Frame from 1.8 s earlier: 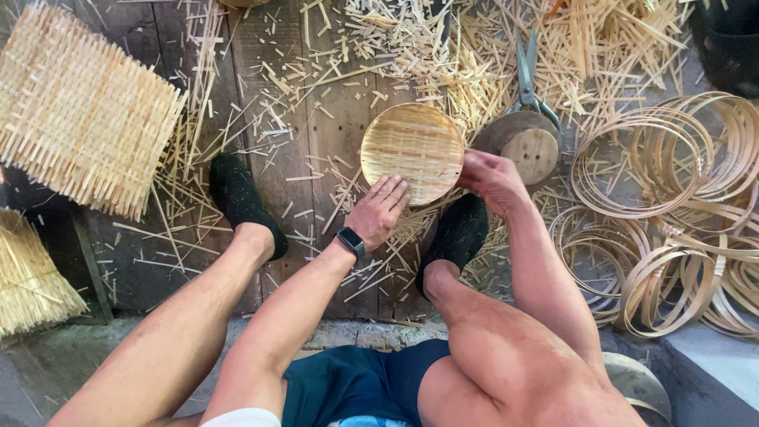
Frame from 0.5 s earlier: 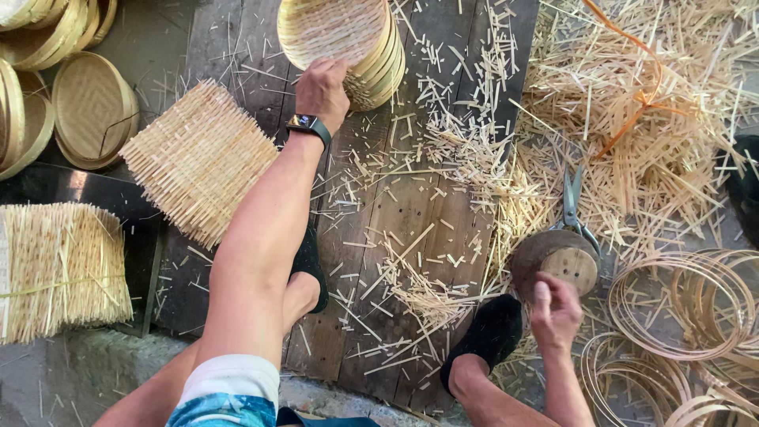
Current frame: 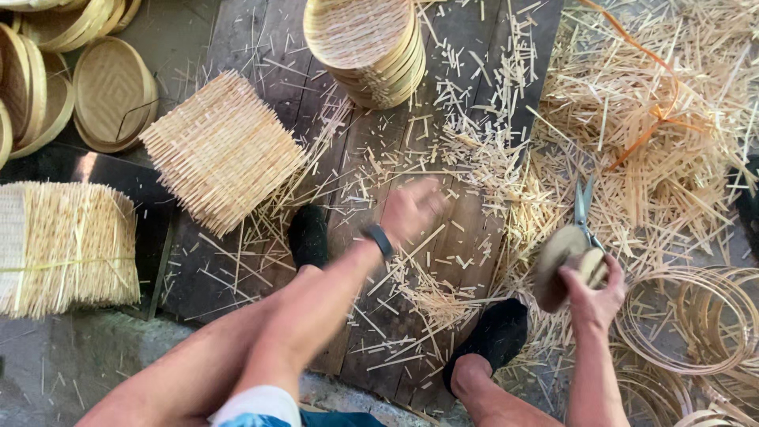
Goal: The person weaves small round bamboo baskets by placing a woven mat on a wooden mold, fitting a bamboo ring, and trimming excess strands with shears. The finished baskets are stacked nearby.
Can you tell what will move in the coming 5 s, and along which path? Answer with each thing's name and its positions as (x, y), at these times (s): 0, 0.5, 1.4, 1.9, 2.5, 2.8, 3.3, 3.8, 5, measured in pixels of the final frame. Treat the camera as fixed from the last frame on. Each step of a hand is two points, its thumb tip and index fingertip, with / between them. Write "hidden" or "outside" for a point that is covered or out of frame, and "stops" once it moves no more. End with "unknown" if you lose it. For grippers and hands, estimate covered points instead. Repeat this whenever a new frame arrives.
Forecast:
round wooden mold: (569, 268) (463, 236) hidden hidden hidden hidden hidden hidden hidden
square woven bamboo mat: (222, 148) (222, 148) (463, 240) (459, 235) (479, 236) stops
thin bamboo ring: hidden hidden hidden hidden (718, 336) (712, 361) outside (538, 304) (478, 235)
left hand: (446, 201)/(435, 182) (386, 203)/(388, 184) (447, 298)/(460, 277) (410, 228)/(408, 221) (386, 192)/(365, 169) (392, 182)/(376, 160) (642, 245)/(635, 265) (479, 228)/(499, 238) (434, 223)/(438, 202)
right hand: (556, 272)/(597, 255) (497, 253)/(491, 252) (502, 256)/(502, 247) (490, 250)/(501, 253) (758, 363)/outside outside (698, 373)/(708, 363) (644, 277)/(622, 260) (530, 247)/(536, 241)

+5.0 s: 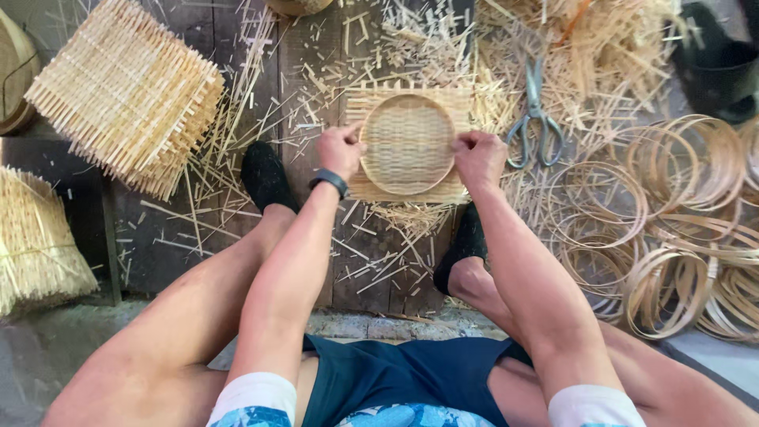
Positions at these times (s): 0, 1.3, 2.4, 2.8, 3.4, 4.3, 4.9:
square woven bamboo mat: (408, 142) (408, 142) (409, 153) (402, 153) (413, 119) (410, 118) (423, 117)
large metal shears: (534, 113) (534, 113) (534, 113) (534, 113) (524, 124) (558, 94) (484, 160)
pile of bamboo offcuts: (575, 47) (575, 47) (575, 47) (575, 47) (575, 47) (613, 36) (609, 39)
left hand: (363, 145)/(361, 122) (364, 142)/(359, 133) (405, 101)/(410, 103) (411, 111)/(403, 110) (413, 200)/(410, 168) (426, 172)/(392, 124) (434, 181)/(424, 131)
right hand: (458, 140)/(462, 132) (459, 142)/(465, 138) (422, 105)/(422, 105) (452, 73)/(444, 56) (511, 170)/(536, 150) (549, 109)/(562, 119) (495, 171)/(509, 166)

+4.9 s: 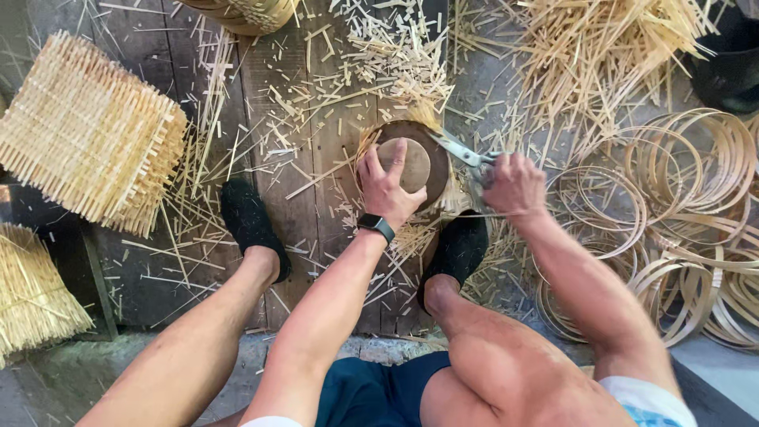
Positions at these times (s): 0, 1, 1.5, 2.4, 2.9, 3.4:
round wooden mold: (403, 165) (388, 174) stops
square woven bamboo mat: (403, 125) (381, 135) (354, 153) (343, 148) (365, 124) (396, 118)
large metal shears: (477, 160) (467, 155) (452, 148) (462, 147) (464, 147) (458, 142)
left hand: (421, 187)/(405, 138) (421, 198)/(385, 140) (407, 207)/(410, 143) (407, 210)/(415, 152) (417, 209)/(407, 148) (396, 217)/(420, 164)
right hand: (489, 171)/(504, 164) (477, 166)/(498, 148) (481, 159)/(500, 142) (484, 154)/(500, 146) (475, 160)/(496, 147) (474, 152)/(492, 132)

